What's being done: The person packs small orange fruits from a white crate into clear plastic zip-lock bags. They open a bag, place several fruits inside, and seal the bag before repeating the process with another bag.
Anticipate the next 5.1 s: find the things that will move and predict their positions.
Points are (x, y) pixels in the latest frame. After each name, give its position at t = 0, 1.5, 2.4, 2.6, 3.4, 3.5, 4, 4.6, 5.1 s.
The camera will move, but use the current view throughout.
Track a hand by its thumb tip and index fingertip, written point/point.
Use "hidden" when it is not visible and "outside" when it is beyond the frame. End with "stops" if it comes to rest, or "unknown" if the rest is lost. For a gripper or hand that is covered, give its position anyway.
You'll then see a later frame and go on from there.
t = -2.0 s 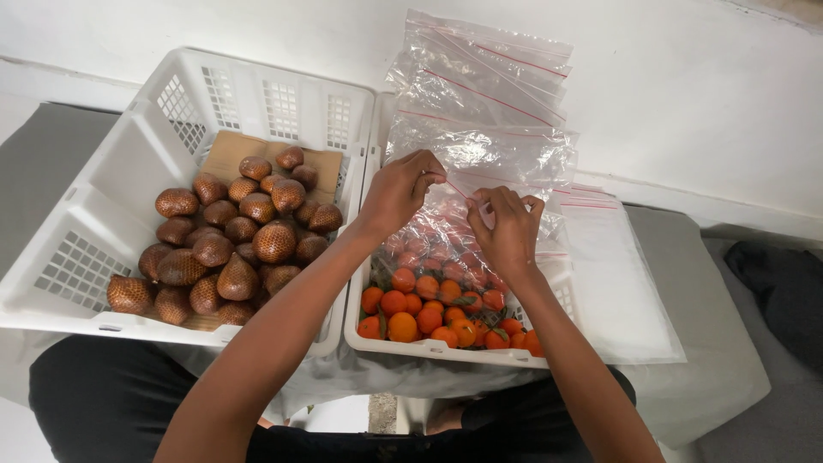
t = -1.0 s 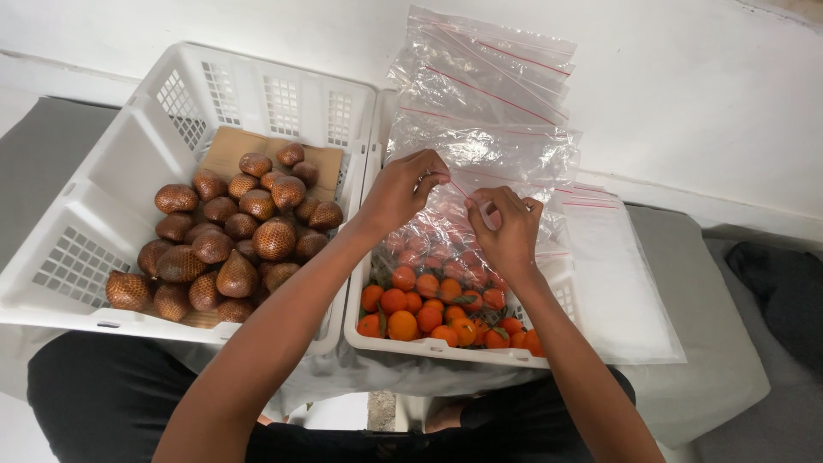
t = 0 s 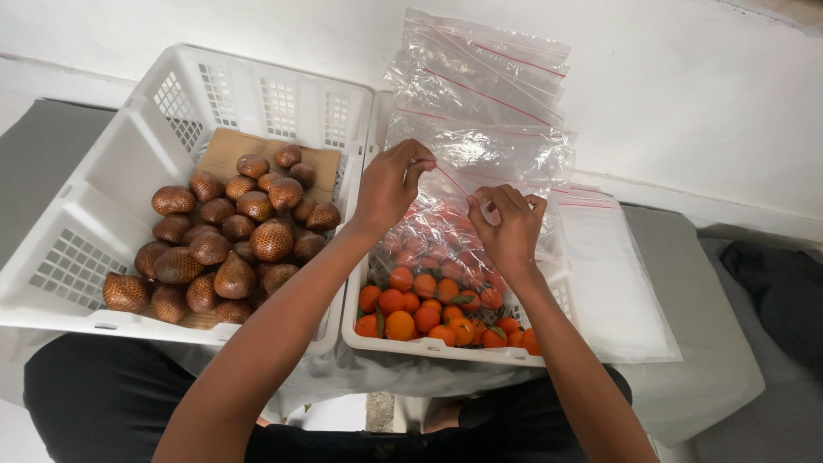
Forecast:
left hand: (431, 160)/(433, 162) (441, 193)/(440, 193) (448, 193)/(445, 190) (458, 210)/(454, 202) (455, 205)/(450, 195) (460, 205)/(454, 203) (444, 187)/(439, 184) (454, 199)/(447, 192) (451, 194)/(445, 189)

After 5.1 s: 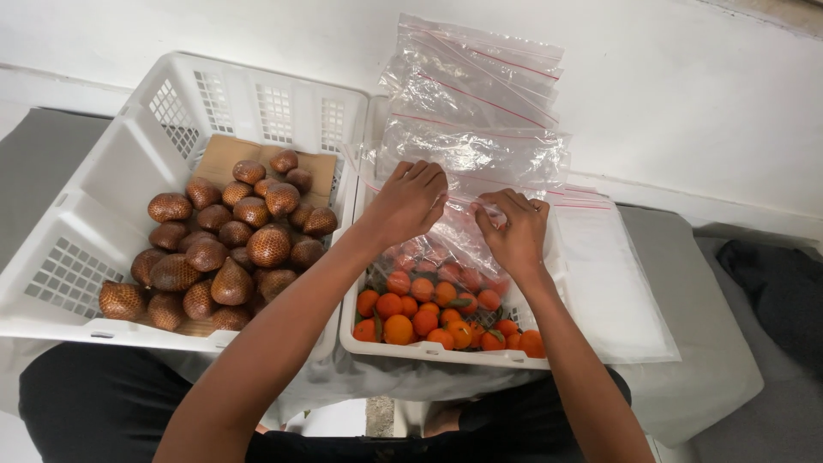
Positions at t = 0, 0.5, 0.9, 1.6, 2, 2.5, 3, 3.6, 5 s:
left hand: (447, 197)/(441, 192) (449, 210)/(449, 203) (448, 209)/(453, 205) (439, 194)/(441, 190) (443, 197)/(444, 192) (449, 203)/(450, 198) stops

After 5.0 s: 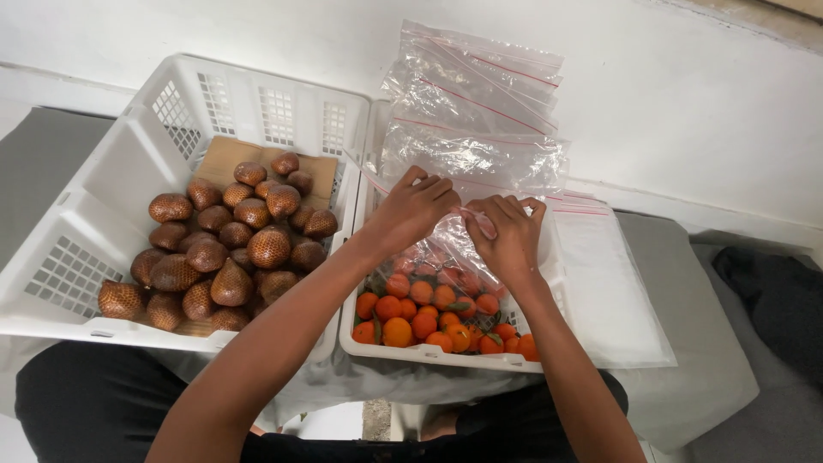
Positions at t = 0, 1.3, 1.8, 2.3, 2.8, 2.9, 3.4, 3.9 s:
clear zip-lock bag with red strip: (440, 239) (443, 249) (444, 249) (450, 252) (451, 254) (452, 251) (450, 243) (450, 241)
left hand: (455, 207)/(448, 206) (459, 211)/(449, 207) (457, 207)/(450, 204) (457, 212)/(448, 208) (456, 213)/(447, 210) (456, 209)/(447, 205) (442, 184)/(432, 186) (429, 171)/(430, 169)
right hand: (467, 213)/(467, 211) (469, 210)/(471, 210) (472, 212)/(474, 207) (470, 211)/(473, 211) (468, 214)/(469, 213) (476, 208)/(475, 208) (493, 199)/(492, 201) (493, 200)/(494, 203)

